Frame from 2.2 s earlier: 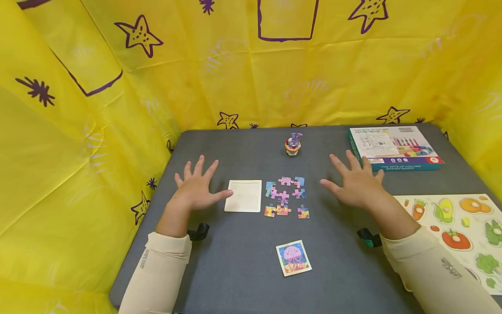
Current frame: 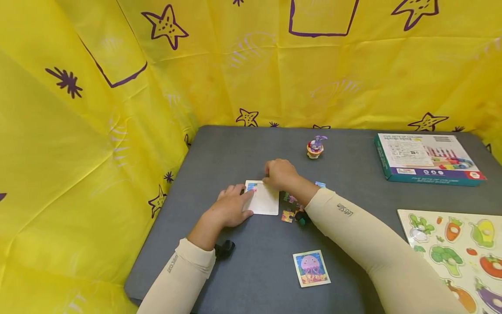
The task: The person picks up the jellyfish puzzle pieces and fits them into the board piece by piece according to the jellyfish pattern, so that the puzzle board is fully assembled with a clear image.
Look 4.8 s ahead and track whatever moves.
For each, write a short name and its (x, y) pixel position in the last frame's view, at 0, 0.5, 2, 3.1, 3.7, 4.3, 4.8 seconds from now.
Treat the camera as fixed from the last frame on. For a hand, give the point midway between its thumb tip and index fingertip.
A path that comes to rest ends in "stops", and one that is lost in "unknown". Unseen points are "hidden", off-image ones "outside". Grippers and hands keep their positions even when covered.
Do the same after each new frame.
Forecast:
pink jellyfish head puzzle piece: hidden (304, 185) (264, 189) stops
blue and pink corner puzzle piece: (320, 185) hidden hidden (274, 189) stops
left hand: (251, 203) (252, 205) (257, 200) (265, 201) stops
right hand: (263, 179) (304, 185) (290, 180) (275, 188) (272, 189) (272, 187) (291, 199)

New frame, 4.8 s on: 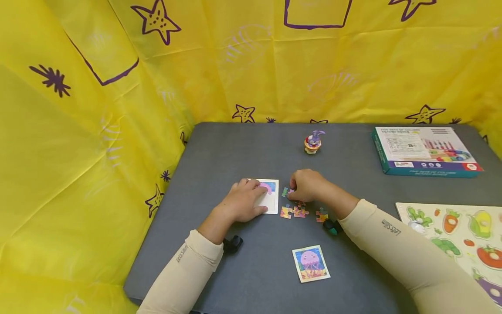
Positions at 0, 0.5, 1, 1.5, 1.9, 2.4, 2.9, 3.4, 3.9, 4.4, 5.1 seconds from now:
green and pink edge puzzle piece: (288, 193) (282, 187) (251, 194) (250, 194) (250, 194) hidden hidden hidden hidden hidden hidden
pink tentacle center puzzle piece: hidden hidden hidden hidden hidden (300, 198) (291, 189) (259, 195) stops
purple and blue edge puzzle piece: (318, 195) (318, 195) (318, 195) (318, 195) (318, 195) (318, 195) (318, 195) (318, 195) (318, 195) (318, 195) (308, 192)
left hand: (265, 200) (251, 195) (244, 188) (246, 187) (246, 187) (256, 191) (253, 190) (254, 191) (254, 192) (254, 188) (264, 193)
right hand: (289, 194) (281, 190) (254, 193) (253, 193) (258, 189) (299, 196) (292, 188) (260, 192) (260, 191) (294, 186) (311, 195)

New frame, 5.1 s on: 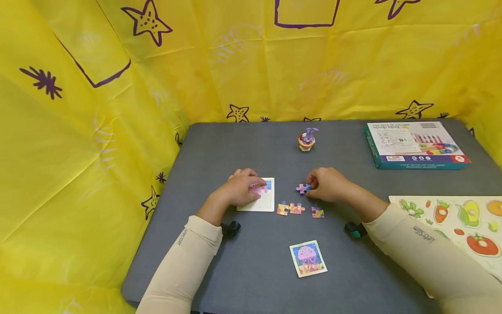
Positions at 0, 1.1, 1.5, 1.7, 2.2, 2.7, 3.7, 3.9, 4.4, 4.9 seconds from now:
purple and blue edge puzzle piece: (303, 188) (266, 192) stops
orange and yellow corner puzzle piece: (282, 209) (282, 209) (282, 209) (282, 209) (282, 209) (282, 201) (246, 201) stops
left hand: (260, 191) (259, 188) (259, 188) (259, 188) (259, 188) (241, 193) (239, 201) stops
right hand: (306, 192) (267, 197) (267, 194) (270, 189) (280, 204) (279, 199) (244, 200) (243, 200) (246, 196) (258, 194)

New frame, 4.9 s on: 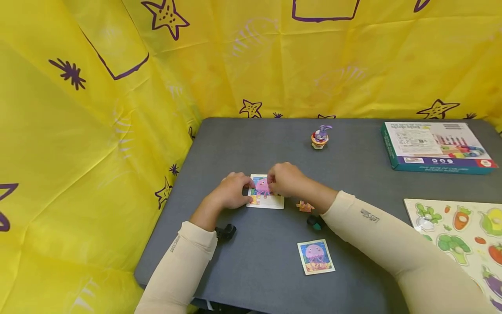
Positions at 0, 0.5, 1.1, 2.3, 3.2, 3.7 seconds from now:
orange and pink edge puzzle piece: (305, 207) (305, 207) (268, 200) (264, 200) hidden hidden
blue and orange corner puzzle piece: hidden hidden hidden hidden (328, 209) (294, 198)
left hand: (250, 195) (258, 197) (256, 198) (256, 194) (271, 196) (269, 196)
right hand: (268, 190) (309, 210) (274, 202) (271, 198) (327, 211) (294, 196)

